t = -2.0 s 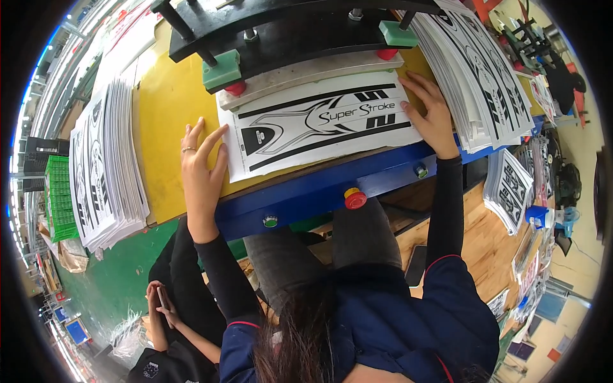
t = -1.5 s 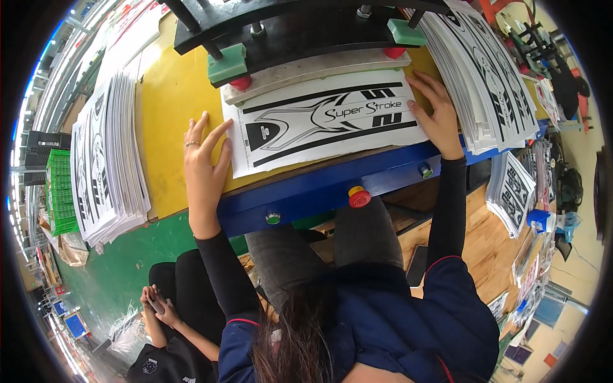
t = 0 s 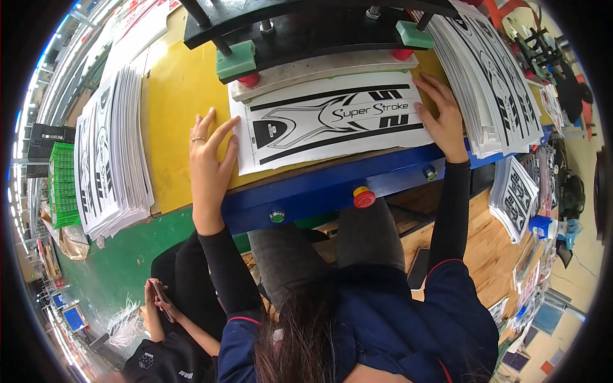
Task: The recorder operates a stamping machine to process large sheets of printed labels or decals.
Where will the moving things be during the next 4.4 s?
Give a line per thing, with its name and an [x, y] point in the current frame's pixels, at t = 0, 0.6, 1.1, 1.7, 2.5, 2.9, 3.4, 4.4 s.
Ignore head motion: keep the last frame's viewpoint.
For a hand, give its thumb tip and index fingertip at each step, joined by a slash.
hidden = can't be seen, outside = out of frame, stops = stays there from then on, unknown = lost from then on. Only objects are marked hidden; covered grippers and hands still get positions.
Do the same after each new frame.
left hand: [232, 139]/[234, 119] [236, 138]/[239, 117] [240, 138]/[245, 116] [288, 195]/[249, 160] [292, 195]/[250, 159] [277, 203]/[257, 182] [314, 212]/[326, 208] [325, 214]/[331, 210]

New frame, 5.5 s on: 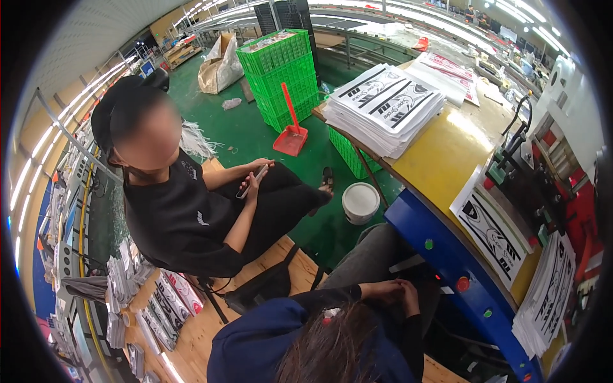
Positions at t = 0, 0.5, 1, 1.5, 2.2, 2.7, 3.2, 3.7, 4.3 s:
left hand: [403, 286]/[404, 290] [401, 280]/[404, 291] [399, 273]/[403, 286] [400, 277]/[403, 289] [399, 277]/[402, 288] [400, 279]/[402, 290] stops
right hand: [402, 285]/[396, 281] [403, 283]/[398, 280] [534, 344]/[325, 373] unknown

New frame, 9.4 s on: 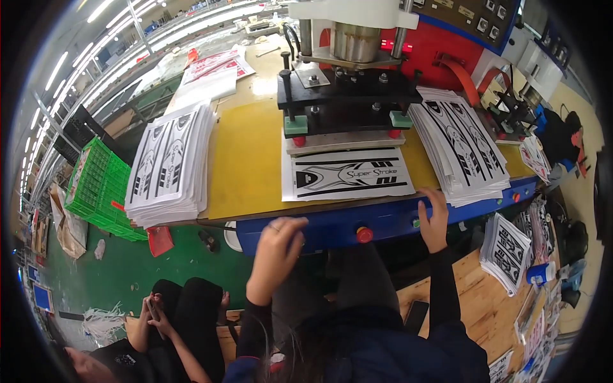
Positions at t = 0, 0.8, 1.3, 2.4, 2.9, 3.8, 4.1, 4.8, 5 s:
white Super Stroke printed sheet: [346, 170] [342, 162] [339, 155] hidden [338, 155] stops
left hand: [302, 237]/[306, 226] [290, 209]/[288, 194] [283, 184]/[281, 168] unknown
right hand: [421, 202]/[418, 193] [409, 172]/[409, 166] [406, 164]/[404, 156] unknown

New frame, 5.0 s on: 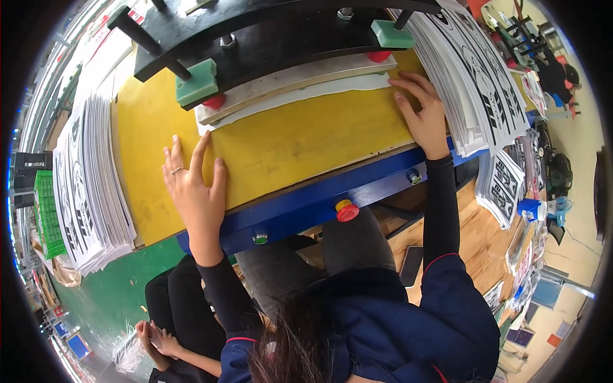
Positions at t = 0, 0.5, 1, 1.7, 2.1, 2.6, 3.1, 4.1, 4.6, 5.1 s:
white Super Stroke printed sheet: [297, 95] [299, 95] [293, 97] [288, 103] stops
right hand: [398, 95]/[395, 82] [399, 96]/[395, 83] [402, 95]/[396, 82] [406, 92]/[414, 67] [413, 167]/[414, 105] [419, 163]/[418, 113] [379, 198]/[374, 169] [316, 211]/[309, 212] stops

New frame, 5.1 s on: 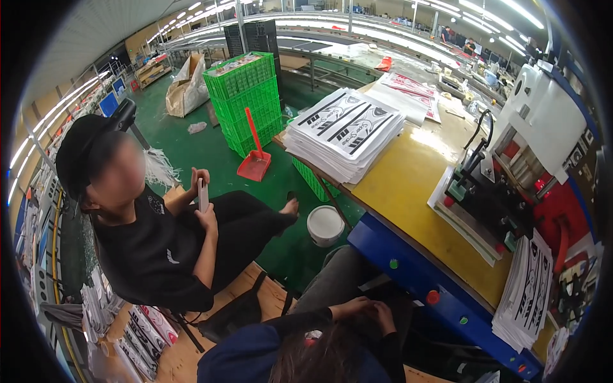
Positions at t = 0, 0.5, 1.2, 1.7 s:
right hand: [375, 305]/[370, 302] [372, 306]/[367, 303] [456, 292]/[453, 285] [436, 299]/[434, 290]

